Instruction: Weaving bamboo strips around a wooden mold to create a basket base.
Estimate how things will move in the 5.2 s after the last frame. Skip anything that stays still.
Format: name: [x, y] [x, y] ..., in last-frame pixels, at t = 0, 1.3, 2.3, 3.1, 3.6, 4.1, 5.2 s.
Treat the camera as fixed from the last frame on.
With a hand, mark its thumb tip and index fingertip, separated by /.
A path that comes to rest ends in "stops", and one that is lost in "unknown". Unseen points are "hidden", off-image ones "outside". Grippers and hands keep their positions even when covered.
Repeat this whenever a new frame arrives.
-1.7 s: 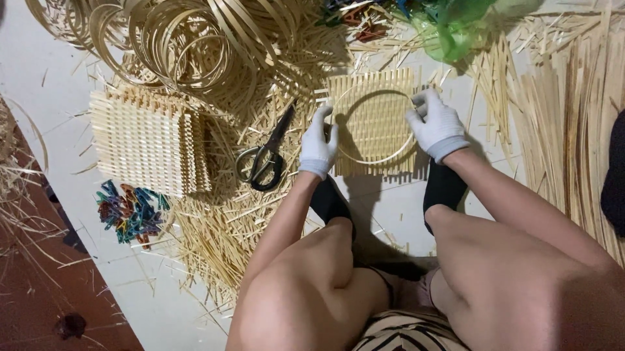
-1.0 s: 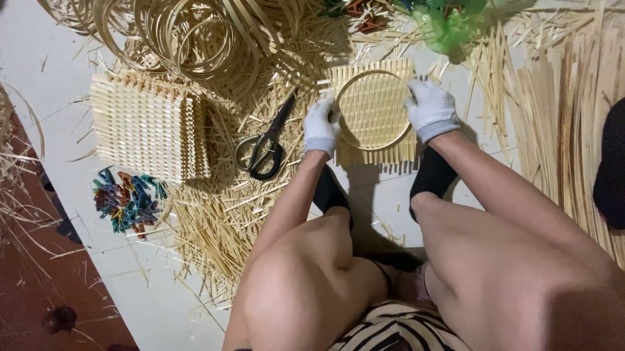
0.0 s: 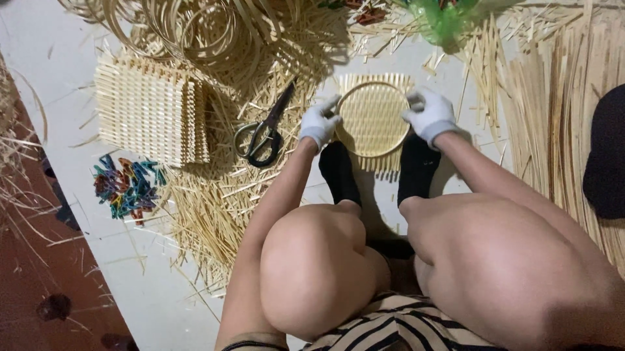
bamboo ring: [373, 119] [379, 132] [373, 138] [382, 116] [384, 138] [377, 137] [376, 142]
woven bamboo mat: [373, 121] [379, 133] [372, 145] [374, 116] [382, 132] [372, 137] [373, 145]
left hand: [340, 119]/[338, 97] [360, 105]/[364, 96] [362, 134]/[354, 128] [353, 125]/[349, 131] [360, 114]/[347, 112] [356, 117]/[362, 104] [358, 114]/[361, 111]
right hand: [405, 113]/[408, 98] [387, 102]/[384, 94] [354, 97]/[357, 93] [384, 68]/[393, 86] [404, 114]/[421, 109] [387, 105]/[372, 99] [366, 100]/[372, 109]

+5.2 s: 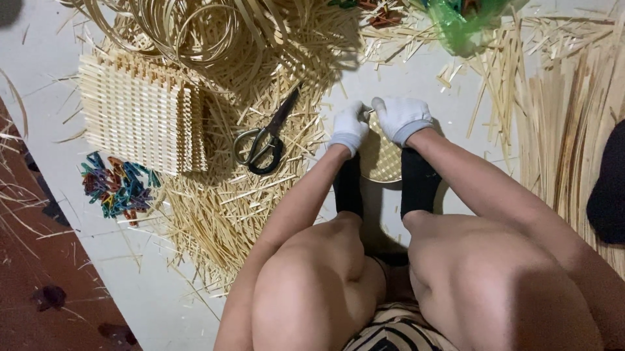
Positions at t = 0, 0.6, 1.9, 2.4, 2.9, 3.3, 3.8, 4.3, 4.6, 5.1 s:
bamboo ring: [383, 145] [382, 142] [382, 139] [389, 134] [387, 130] [393, 106] [409, 91] [378, 115] [373, 116] [398, 117]
woven bamboo mat: [381, 151] [379, 143] [379, 145] [389, 134] [387, 130] [393, 106] [406, 89] [378, 115] [373, 116] [380, 100]
round wooden mold with block handle: hidden hidden hidden hidden hidden hidden [412, 67] [406, 87] [402, 98] [397, 115]
black scissors: [268, 134] [268, 134] [268, 134] [268, 134] [268, 134] [268, 134] [278, 131] [274, 144] stops
left hand: [365, 113]/[368, 110] [358, 123]/[361, 107] [346, 127]/[351, 129] [352, 125]/[352, 122] [350, 120]/[350, 118] [390, 123]/[387, 95] [280, 142]/[283, 127] [335, 119]/[334, 105] [327, 116]/[330, 107] [354, 152]/[349, 128]
right hand: [375, 102]/[380, 110] [384, 103]/[388, 88] [342, 109]/[341, 96] [419, 115]/[421, 111] [416, 108]/[416, 106] [399, 122]/[391, 85] [421, 90]/[431, 71] [417, 101]/[409, 99] [415, 103]/[408, 105] [404, 146]/[408, 128]

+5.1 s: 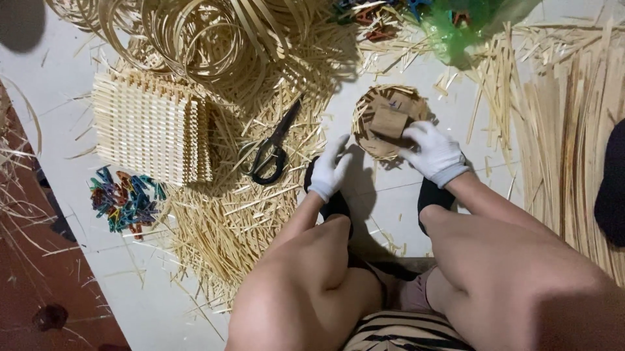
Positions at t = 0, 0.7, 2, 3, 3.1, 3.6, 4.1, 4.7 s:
bamboo ring: [393, 125] [386, 70] [358, 111] [376, 110] [375, 114] [363, 130] [366, 123] [380, 116]
woven bamboo mat: [375, 109] [367, 62] [343, 95] [364, 109] [361, 116] [340, 132] [355, 126] [382, 100]
round wooden mold with block handle: [392, 123] [389, 75] [356, 109] [374, 97] [371, 101] [349, 115] [355, 112] [361, 110]
black scissors: [272, 144] [272, 144] [263, 148] [283, 164] [296, 163] [315, 166] [324, 163] [330, 163]
left hand: [350, 158]/[346, 136] [340, 176]/[344, 161] [264, 164]/[250, 150] [318, 172]/[308, 173] [318, 174]/[308, 174] [327, 172]/[320, 159] [339, 172]/[332, 168] [340, 173]/[334, 163]
right hand: [399, 152]/[402, 136] [369, 97]/[391, 59] [386, 149]/[376, 130] [391, 116]/[386, 96] [390, 120]/[385, 102] [389, 129]/[362, 119] [388, 125]/[354, 99] [380, 120]/[390, 77]

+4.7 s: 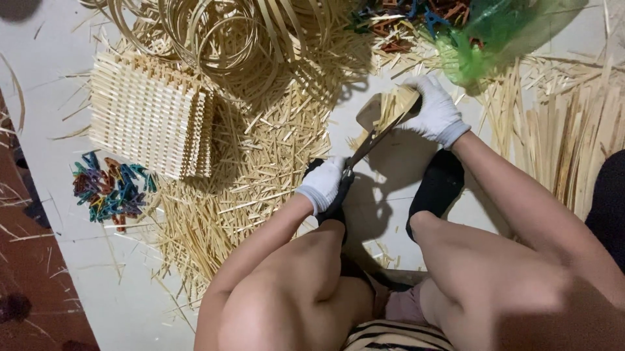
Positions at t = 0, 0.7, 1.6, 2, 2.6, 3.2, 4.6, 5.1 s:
bamboo ring: [393, 121] [392, 126] [393, 132] [403, 127] [416, 127] [413, 125] [412, 126] [415, 120]
woven bamboo mat: [394, 106] [394, 109] [390, 123] [400, 118] [411, 119] [405, 118] stops
round wooden mold with block handle: [374, 114] [379, 113] [385, 118] [386, 121] [400, 115] [397, 111] [396, 114] [399, 110]
black scissors: [353, 162] [358, 158] [361, 168] [353, 172] [366, 174] [363, 173] [369, 166] [367, 168]
left hand: [350, 174]/[343, 164] [357, 171]/[352, 154] [357, 183]/[353, 175] [349, 187]/[342, 180] [359, 183]/[356, 182] [358, 177]/[355, 187] [367, 181]/[356, 182] [359, 182]/[356, 176]
right hand: [393, 125]/[406, 84] [404, 120]/[403, 92] [409, 136]/[397, 106] [400, 142]/[409, 87] [417, 140]/[420, 95] [418, 137]/[420, 89] [411, 140]/[418, 97] [420, 132]/[422, 94]

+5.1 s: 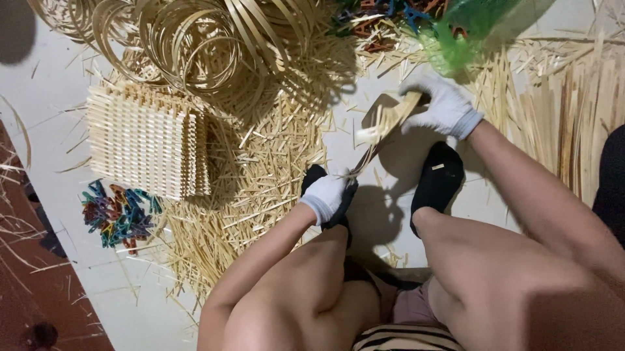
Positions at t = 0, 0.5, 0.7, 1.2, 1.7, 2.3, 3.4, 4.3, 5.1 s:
bamboo ring: [396, 121] [400, 118] [401, 117] [391, 129] [396, 126] [396, 130] [398, 127] [397, 124] [363, 156]
woven bamboo mat: [389, 118] [405, 106] [403, 111] [389, 119] [392, 121] [399, 124] [402, 121] hidden hidden
round wooden mold with block handle: [380, 112] [384, 113] [388, 110] [379, 114] [376, 120] [380, 120] [384, 115] [396, 124] [362, 155]
black scissors: [354, 174] [354, 175] [346, 166] [359, 168] [353, 176] [358, 173] [359, 170] [270, 159] [270, 159]
left hand: [350, 188]/[347, 181] [350, 188]/[344, 185] [344, 187]/[341, 178] [356, 181]/[357, 169] [352, 191]/[345, 186] [354, 187]/[348, 178] [354, 184]/[346, 180] [347, 195]/[352, 181] [338, 129]/[341, 128]
right hand: [403, 132]/[400, 94] [405, 129]/[403, 90] [408, 124]/[403, 91] [404, 131]/[394, 108] [396, 143]/[398, 103] [401, 139]/[403, 108] [398, 137]/[404, 106] [420, 116]/[421, 99] [372, 126]/[370, 127]

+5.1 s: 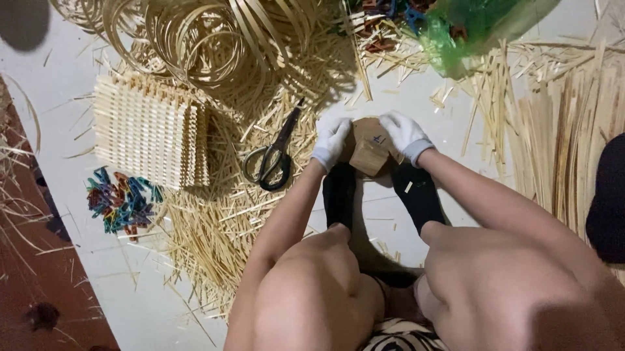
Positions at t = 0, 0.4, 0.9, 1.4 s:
round wooden mold with block handle: [371, 148] [372, 151] [379, 151] [351, 127]
left hand: [348, 120]/[351, 118] [354, 122]/[358, 126] [371, 164]/[374, 129] [343, 151]/[339, 124]

